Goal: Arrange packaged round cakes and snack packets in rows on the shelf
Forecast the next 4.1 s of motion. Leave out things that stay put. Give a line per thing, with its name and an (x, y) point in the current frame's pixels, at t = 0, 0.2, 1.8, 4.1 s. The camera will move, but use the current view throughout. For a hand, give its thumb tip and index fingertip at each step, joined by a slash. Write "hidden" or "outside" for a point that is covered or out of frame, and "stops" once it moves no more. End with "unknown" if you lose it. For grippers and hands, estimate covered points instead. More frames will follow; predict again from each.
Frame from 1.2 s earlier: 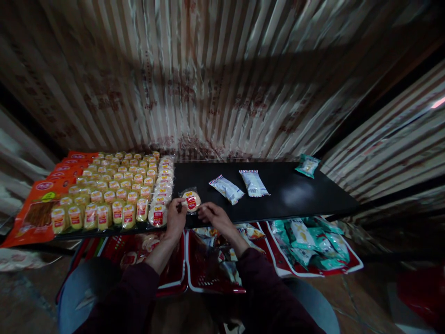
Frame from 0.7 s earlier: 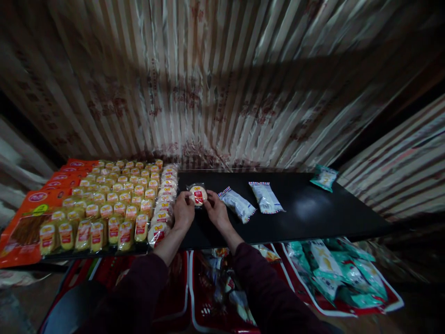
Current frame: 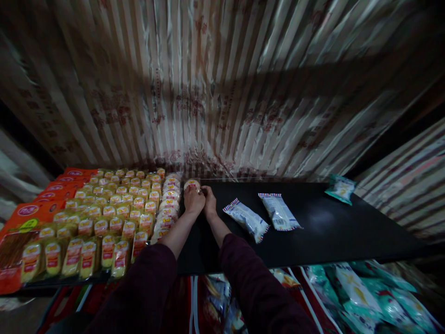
left hand: (199, 193)/(196, 188) (197, 188)/(197, 186) (201, 223)/(201, 214) unknown
right hand: (201, 194)/(200, 189) (198, 190)/(198, 186) (196, 214)/(191, 209) (165, 298)/(166, 288)

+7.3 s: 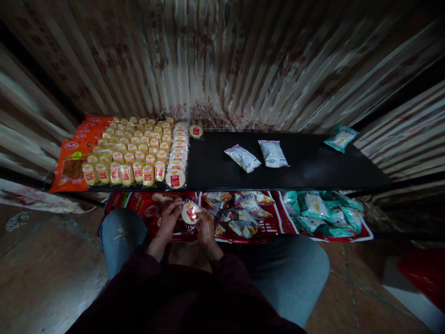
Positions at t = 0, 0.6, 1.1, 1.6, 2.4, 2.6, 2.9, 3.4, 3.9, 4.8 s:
wrapped round white cake with red label: (191, 212) (198, 213) (204, 211) (202, 210) (196, 210) (198, 207) (205, 203) (207, 198) (208, 186) (206, 160)
left hand: (183, 207)/(182, 203) (191, 206)/(187, 203) (193, 209)/(190, 208) (193, 206)/(196, 203) (192, 204)/(198, 204) (192, 202)/(198, 202) (197, 204)/(200, 199) (201, 204)/(199, 194) (197, 191)/(200, 182) (204, 172)/(205, 162)
right hand: (198, 213)/(201, 211) (206, 213)/(206, 209) (212, 213)/(212, 207) (205, 220)/(203, 210) (195, 226)/(196, 211) (194, 225)/(199, 206) (206, 214)/(207, 202) (216, 201)/(212, 196) (216, 189)/(217, 186) (213, 167)/(213, 163)

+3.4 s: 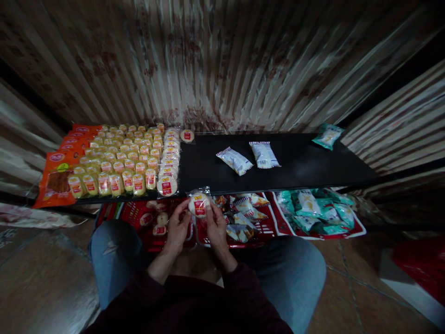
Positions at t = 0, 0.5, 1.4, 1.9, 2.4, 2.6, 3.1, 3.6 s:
wrapped round white cake with red label: (199, 204) (199, 192) (197, 165) (195, 153) (193, 148) (192, 145) (190, 142) (189, 141)
left hand: (192, 212)/(191, 201) (188, 198)/(191, 189) (195, 177)/(196, 167) (197, 164)/(196, 156) (198, 157)/(199, 154) (197, 151)/(200, 149) (197, 146)/(198, 146) (195, 145)/(196, 147)
right hand: (208, 207)/(205, 202) (208, 194)/(209, 191) (204, 172)/(204, 167) (202, 159)/(201, 155) (200, 154)/(198, 150) (199, 150)/(197, 147) (198, 147)/(197, 142) (196, 146)/(195, 141)

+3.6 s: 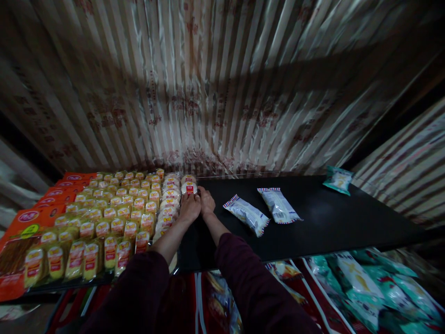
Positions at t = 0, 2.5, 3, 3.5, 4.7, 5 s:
wrapped round white cake with red label: hidden hidden (167, 291) (162, 314) (179, 317) (182, 317)

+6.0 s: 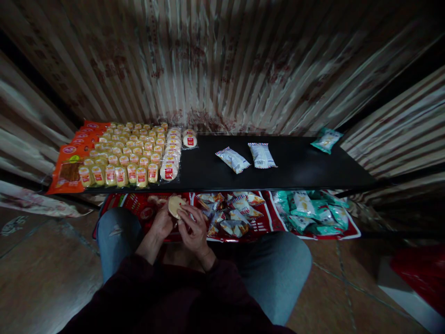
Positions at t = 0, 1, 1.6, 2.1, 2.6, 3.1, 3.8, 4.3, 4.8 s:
wrapped round white cake with red label: (177, 206) (183, 206) (194, 182) (195, 169) (196, 155) (193, 150) stops
left hand: (176, 202)/(179, 197) (180, 200)/(180, 197) (188, 183)/(184, 177) (192, 178)/(190, 165) (197, 168)/(195, 157) (193, 163)/(193, 152) (194, 154)/(193, 148) (195, 154)/(196, 150) (196, 157)/(197, 153)
right hand: (182, 221)/(177, 211) (186, 221)/(187, 206) (201, 189)/(206, 182) (202, 175)/(203, 170) (203, 161)/(204, 156) (201, 156)/(201, 151) (200, 152)/(199, 146) (198, 152)/(196, 145) (200, 155)/(199, 148)

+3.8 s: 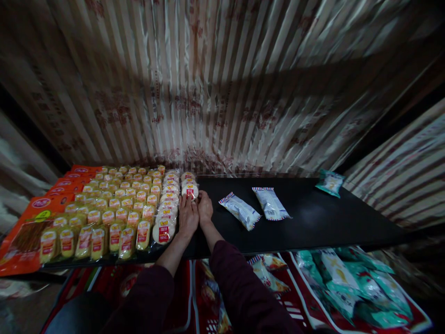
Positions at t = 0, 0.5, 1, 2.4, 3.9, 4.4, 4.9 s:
left hand: (192, 203)/(191, 196) (195, 204)/(195, 198) (196, 209)/(197, 203) unknown
right hand: (199, 200)/(198, 193) (197, 199)/(194, 191) (200, 205)/(198, 195) (167, 321)/(163, 318) unknown

